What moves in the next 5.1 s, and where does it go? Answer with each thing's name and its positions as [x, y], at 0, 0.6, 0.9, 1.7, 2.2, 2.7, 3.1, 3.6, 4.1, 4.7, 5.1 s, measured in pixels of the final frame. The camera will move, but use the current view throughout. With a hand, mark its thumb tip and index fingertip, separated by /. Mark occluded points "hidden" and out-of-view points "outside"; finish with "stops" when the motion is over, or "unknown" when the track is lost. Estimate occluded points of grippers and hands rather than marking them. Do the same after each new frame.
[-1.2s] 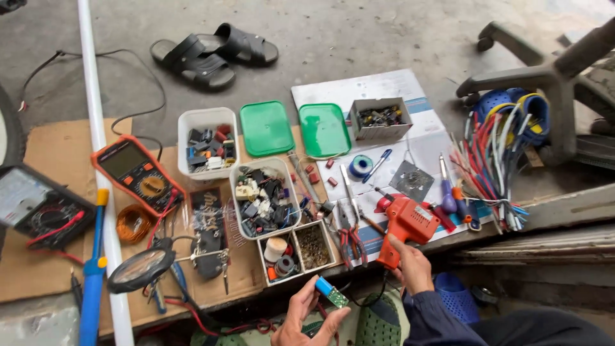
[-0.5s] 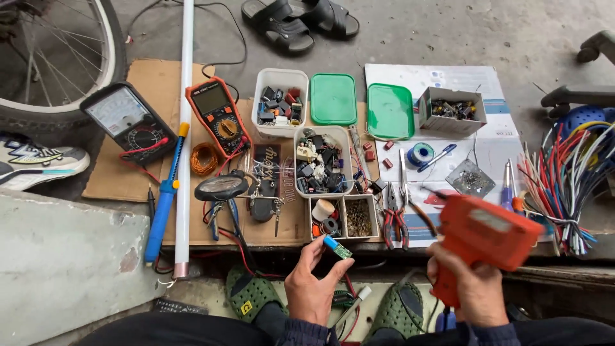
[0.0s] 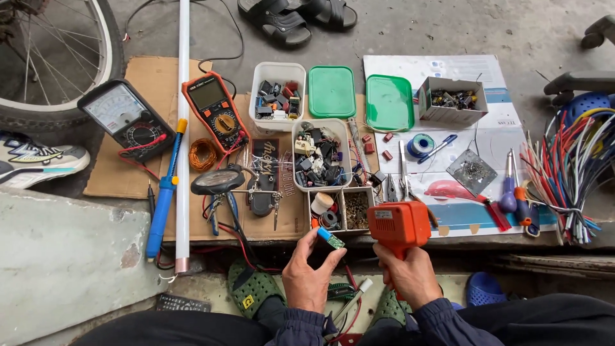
orange soldering gun: [400, 224] [402, 225] [399, 225] [397, 223] [397, 223] [396, 225] [395, 222] [401, 228] [443, 277] [435, 281] [434, 280]
small green circuit board with blue capacitor: [331, 238] [335, 240] [336, 240] [335, 240] [335, 240] [335, 240] [335, 240] [339, 239] [344, 236] stops
left hand: [343, 252]/[317, 230] [347, 251]/[322, 231] [349, 251]/[322, 230] [348, 250]/[321, 231] [348, 251]/[321, 231] [348, 250]/[321, 231] [347, 251]/[321, 232] [350, 254]/[326, 228] [355, 253]/[331, 225] stops
right hand: [377, 247]/[381, 265] [377, 242]/[379, 262] [374, 243]/[376, 263] [373, 240]/[372, 256] [373, 240]/[371, 255] [373, 243]/[371, 257] [372, 242]/[372, 257] [375, 246]/[378, 265] [403, 290]/[401, 291] [399, 296]/[400, 280] [397, 294]/[396, 282]

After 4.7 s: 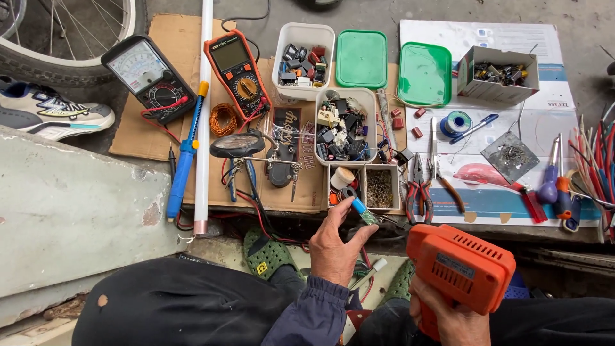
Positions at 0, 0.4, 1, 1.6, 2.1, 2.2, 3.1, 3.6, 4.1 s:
orange soldering gun: [458, 266] [458, 265] [457, 265] [458, 264] [459, 263] [464, 265] [458, 263] [468, 263] [485, 258]
right hand: [417, 278]/[420, 262] [415, 275]/[416, 263] [416, 275]/[419, 260] [417, 273]/[416, 270] [417, 272]/[414, 275] [418, 272]/[413, 275] [418, 275]/[417, 266] [424, 273]/[419, 264] [440, 261]/[435, 255]

